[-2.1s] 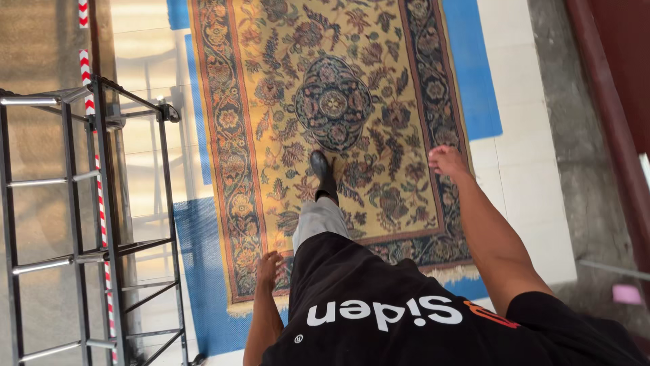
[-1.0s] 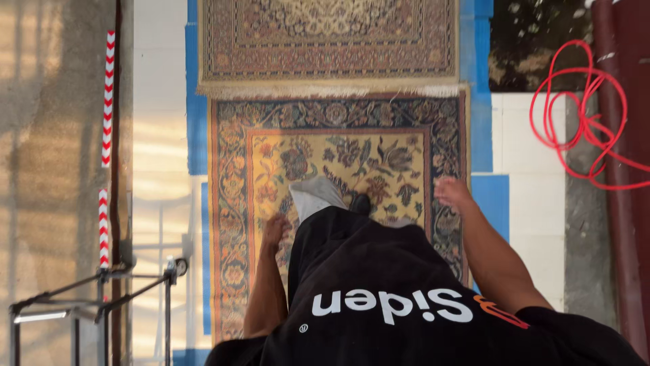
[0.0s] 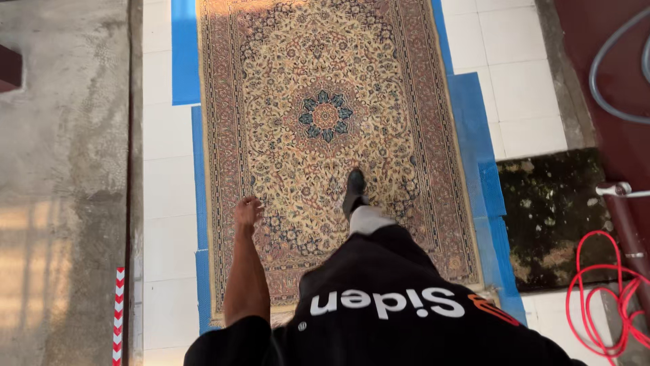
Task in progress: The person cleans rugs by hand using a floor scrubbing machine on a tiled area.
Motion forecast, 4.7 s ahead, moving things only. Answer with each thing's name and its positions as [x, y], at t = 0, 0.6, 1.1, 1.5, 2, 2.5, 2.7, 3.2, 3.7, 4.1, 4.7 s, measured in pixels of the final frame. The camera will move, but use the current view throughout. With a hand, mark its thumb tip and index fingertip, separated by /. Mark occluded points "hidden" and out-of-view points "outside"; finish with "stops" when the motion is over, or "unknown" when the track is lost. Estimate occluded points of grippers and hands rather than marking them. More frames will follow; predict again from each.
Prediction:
left hand: [267, 194]/[272, 198] [287, 130]/[289, 133] outside outside outside outside outside outside outside outside outside
right hand: [437, 283]/[439, 286] outside/[384, 2] outside outside outside outside outside outside outside outside outside

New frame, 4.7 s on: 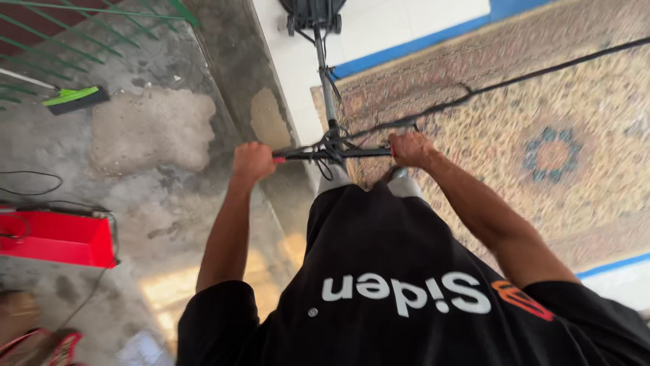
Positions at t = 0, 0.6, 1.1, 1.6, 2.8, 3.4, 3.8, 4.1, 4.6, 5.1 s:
blue and black floor scrubbing machine: [321, 46] [334, 77] [391, 110] [441, 148] [556, 197] [632, 159] outside outside outside outside
left hand: [275, 161]/[266, 156] [267, 196]/[258, 187] [310, 218]/[299, 208] [350, 196]/[349, 190] [544, 173]/[547, 172] outside outside outside outside outside
right hand: [394, 142]/[395, 135] [401, 195]/[402, 187] [432, 255]/[433, 249] [424, 293]/[432, 289] [539, 294]/[546, 294] outside outside outside outside outside

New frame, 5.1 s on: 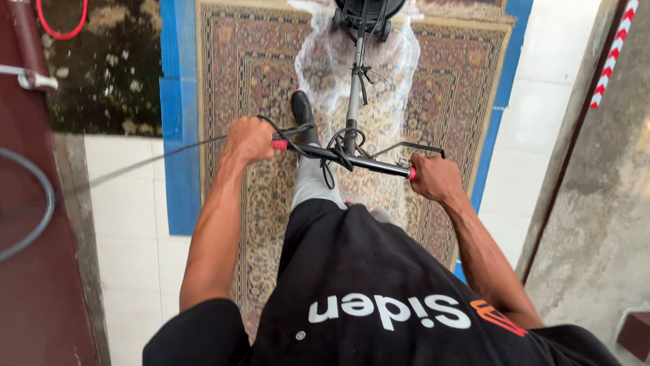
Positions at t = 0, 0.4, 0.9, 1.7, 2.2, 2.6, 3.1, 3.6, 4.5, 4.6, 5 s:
blue and black floor scrubbing machine: [361, 43] outside outside outside outside outside outside outside outside outside outside
left hand: [266, 146]/[271, 139] [270, 10]/[270, 4] outside outside outside outside outside outside outside outside outside
right hand: [414, 174]/[421, 168] [437, 45]/[441, 34] outside outside outside outside outside outside outside outside outside

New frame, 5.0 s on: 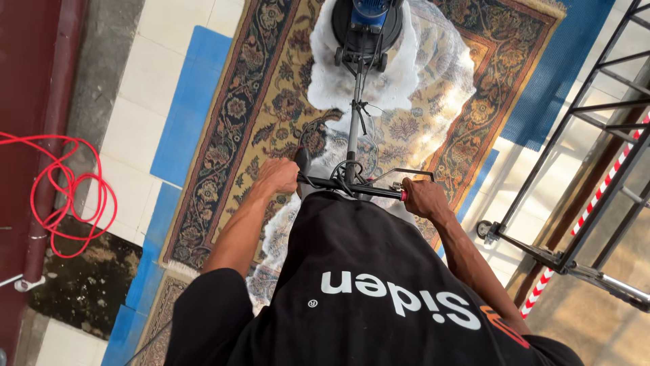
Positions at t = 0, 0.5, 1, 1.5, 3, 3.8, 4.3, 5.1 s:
blue and black floor scrubbing machine: [361, 71] outside outside outside outside outside outside [491, 7]
black power cord: [152, 339] [152, 339] [152, 339] [152, 339] hidden [347, 43] [363, 64] [303, 74]
left hand: [287, 179]/[283, 180] [237, 97]/[236, 97] [186, 30]/[190, 30] outside outside [402, 2]/outside [431, 14]/[431, 12] [362, 20]/[365, 20]
right hand: [408, 193]/[411, 189] [363, 119]/[365, 116] [316, 55]/[318, 54] outside [419, 54]/[423, 51] [494, 116]/[496, 112] [495, 135]/[500, 133] [417, 146]/[422, 143]

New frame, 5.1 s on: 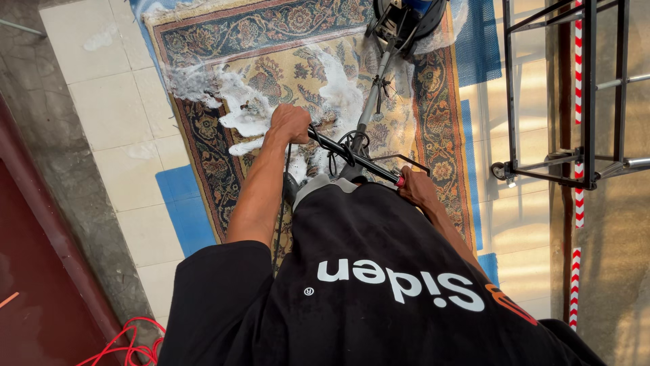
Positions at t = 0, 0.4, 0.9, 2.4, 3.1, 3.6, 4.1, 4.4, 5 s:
blue and black floor scrubbing machine: [389, 53] [320, 76] [244, 104] [171, 150] [310, 152] [401, 135] [439, 134] [428, 148] [352, 184]
black power cord: [281, 208] [238, 230] hidden [176, 320] [253, 295] [311, 275] [324, 265] [317, 258] [262, 290]
left hand: [295, 134]/[297, 130] [243, 165]/[246, 160] [195, 204]/[196, 202] [168, 270]/[165, 274] [276, 282]/[272, 282] [320, 228]/[319, 227] [344, 187]/[344, 185] [336, 201]/[337, 200] [273, 250]/[274, 246]
right hand: [405, 186]/[408, 182] [360, 201]/[362, 193] [319, 201]/[320, 196] [269, 198]/[273, 196] [395, 233]/[396, 231] [446, 234]/[446, 230] [458, 234]/[459, 231] [434, 256]/[440, 251] [376, 291]/[381, 287]

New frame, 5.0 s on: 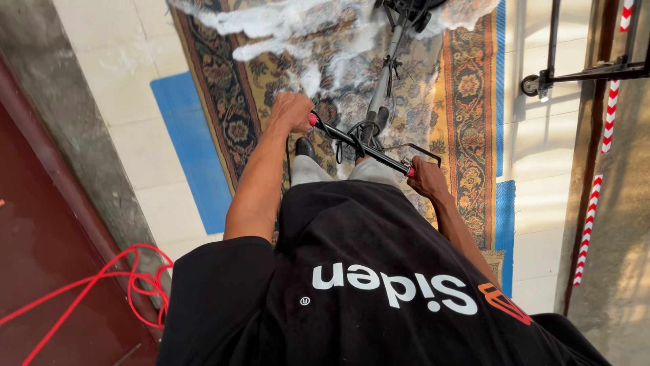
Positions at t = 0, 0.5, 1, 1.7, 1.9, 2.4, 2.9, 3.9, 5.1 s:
blue and black floor scrubbing machine: [398, 33] [303, 66] [230, 86] [204, 110] [223, 112] [334, 116] [436, 102] [509, 115] [363, 198]
black power cord: [288, 163] hidden hidden hidden hidden hidden hidden [363, 224] hidden
left hand: [301, 120]/[302, 116] [241, 176]/[239, 175] [209, 210]/[211, 206] [215, 229]/[210, 228] [229, 240]/[226, 241] [318, 262]/[317, 260] [367, 234]/[363, 232] [401, 160]/[400, 155] [288, 280]/[282, 277]
right hand: [412, 177]/[419, 171] [369, 192]/[372, 184] [342, 172]/[341, 168] [323, 151]/[322, 150] [340, 160]/[340, 159] [430, 192]/[436, 192] [492, 214]/[493, 210] [490, 226]/[496, 219] [393, 302]/[397, 296]

